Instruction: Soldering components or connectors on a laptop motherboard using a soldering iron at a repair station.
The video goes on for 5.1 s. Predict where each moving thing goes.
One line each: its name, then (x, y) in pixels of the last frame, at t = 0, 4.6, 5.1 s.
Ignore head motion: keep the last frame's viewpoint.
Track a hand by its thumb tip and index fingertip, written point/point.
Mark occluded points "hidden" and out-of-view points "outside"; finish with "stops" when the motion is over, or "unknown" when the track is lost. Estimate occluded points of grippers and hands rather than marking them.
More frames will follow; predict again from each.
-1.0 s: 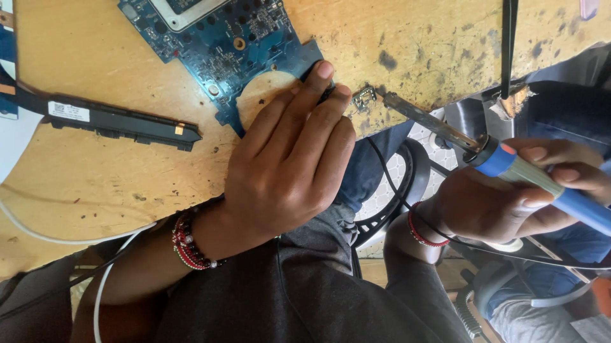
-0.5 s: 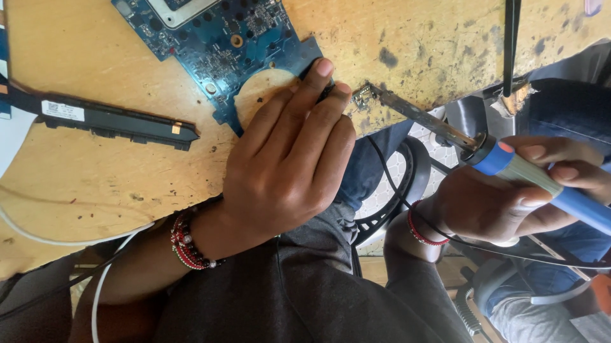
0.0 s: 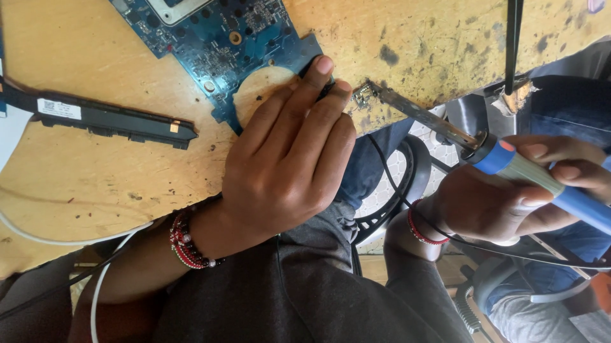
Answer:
blue and grey soldering iron: (495, 156) (502, 177) (487, 182)
right hand: (534, 151)/(569, 185) (579, 251)/(562, 241) (535, 245)/(521, 226)

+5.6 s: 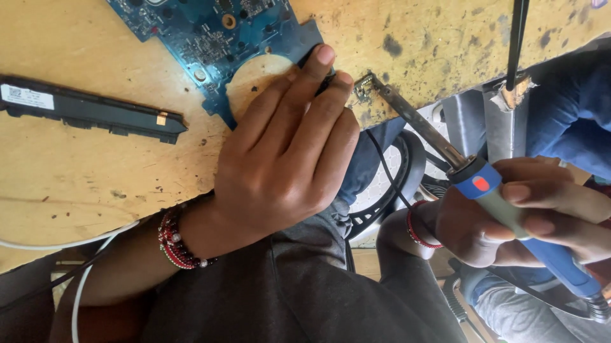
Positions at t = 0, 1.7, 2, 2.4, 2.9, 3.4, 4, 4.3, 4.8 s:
right hand: (514, 232)/(532, 208) (534, 214)/(549, 212) (565, 247)/(580, 190) (567, 257)/(586, 206) (517, 221)/(563, 225) (511, 226)/(535, 211) (499, 226)/(528, 221) (498, 227)/(526, 220) (504, 220)/(526, 217)

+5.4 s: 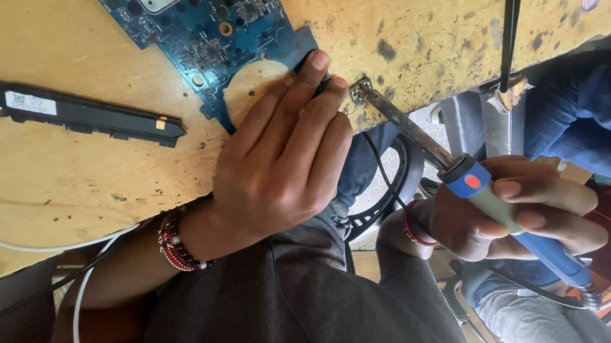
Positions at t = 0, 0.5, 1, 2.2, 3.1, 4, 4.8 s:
right hand: (505, 232)/(528, 209) (503, 218)/(525, 219) (502, 220)/(526, 223) (535, 242)/(540, 208) (506, 232)/(523, 216) (546, 238)/(532, 211) (528, 222)/(536, 215)

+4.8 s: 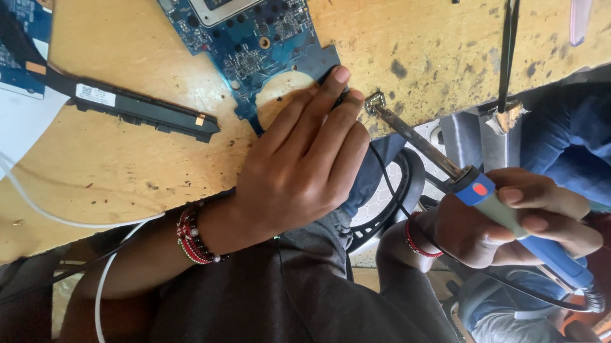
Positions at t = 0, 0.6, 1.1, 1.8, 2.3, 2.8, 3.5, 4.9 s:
blue and grey soldering iron: (475, 189) (481, 187) (473, 185) (472, 184) (472, 185) (473, 184) (473, 183) (494, 195)
left hand: (361, 98)/(351, 133) (361, 99)/(352, 132) (357, 99)/(351, 130) (361, 98)/(351, 129) (361, 100)/(351, 129) (362, 101)/(352, 129) (362, 101)/(352, 129) (369, 129)/(360, 136)
right hand: (521, 226)/(529, 222) (512, 233)/(532, 229) (506, 216)/(525, 222) (504, 225)/(527, 222) (506, 225)/(527, 223) (502, 228)/(528, 222) (514, 238)/(528, 222) (527, 244)/(547, 232)

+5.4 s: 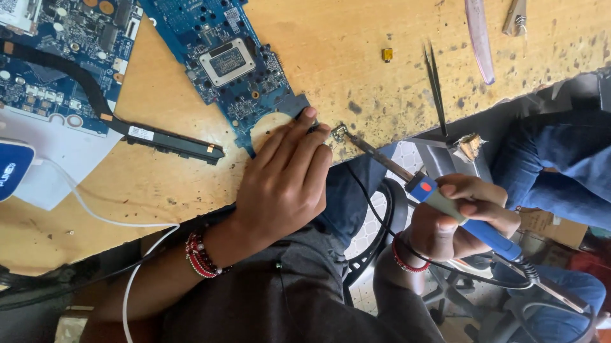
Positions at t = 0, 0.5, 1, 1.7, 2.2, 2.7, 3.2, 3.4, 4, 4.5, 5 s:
blue and grey soldering iron: (423, 189) (422, 185) (466, 171) (457, 128) (447, 141) (446, 173) (429, 172) (428, 172) (436, 179) (427, 180) (426, 176)
small bundle of solder wire: hidden hidden hidden (336, 146) (339, 142) (342, 137) (341, 137) (341, 137) (347, 139) stops
left hand: (324, 144)/(325, 155) (329, 148)/(330, 151) (340, 157)/(337, 156) (355, 144)/(351, 144) (348, 140)/(348, 138) (343, 138)/(345, 130) (339, 136)/(341, 129) (340, 136)/(341, 129) (347, 130)/(348, 128) (345, 127)/(348, 126) (342, 126)/(346, 124)
right hand: (450, 223)/(471, 214) (448, 221)/(466, 209) (477, 213)/(498, 210) (435, 172)/(438, 172) (439, 177)/(453, 180) (477, 200)/(505, 204) (451, 206)/(493, 202) (450, 205)/(492, 202) (471, 226)/(495, 209) (445, 223)/(484, 205) (447, 212)/(485, 201)

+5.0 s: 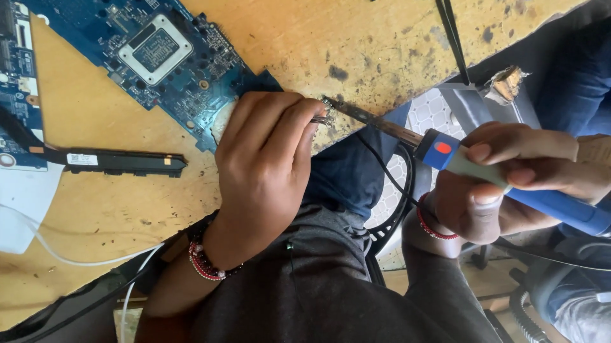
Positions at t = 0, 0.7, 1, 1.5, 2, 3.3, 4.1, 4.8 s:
blue and grey soldering iron: (438, 151) (434, 153) (438, 153) (437, 152) (445, 151) (427, 163) (427, 161) (420, 173)
small bundle of solder wire: (322, 120) (321, 120) (319, 122) (321, 122) (321, 123) (321, 120) (314, 122) (316, 159)
left hand: (315, 110)/(321, 106) (314, 111)/(319, 106) (315, 112)/(319, 107) (313, 111)/(320, 107) (315, 111)/(319, 107) (316, 109)/(319, 107) (308, 114)/(315, 109) (315, 140)/(315, 147)
right hand: (469, 193)/(520, 178) (464, 192)/(516, 183) (476, 189)/(516, 181) (466, 200)/(513, 184) (483, 185)/(512, 174) (448, 216)/(493, 197) (456, 199)/(505, 199) (441, 206)/(480, 213)

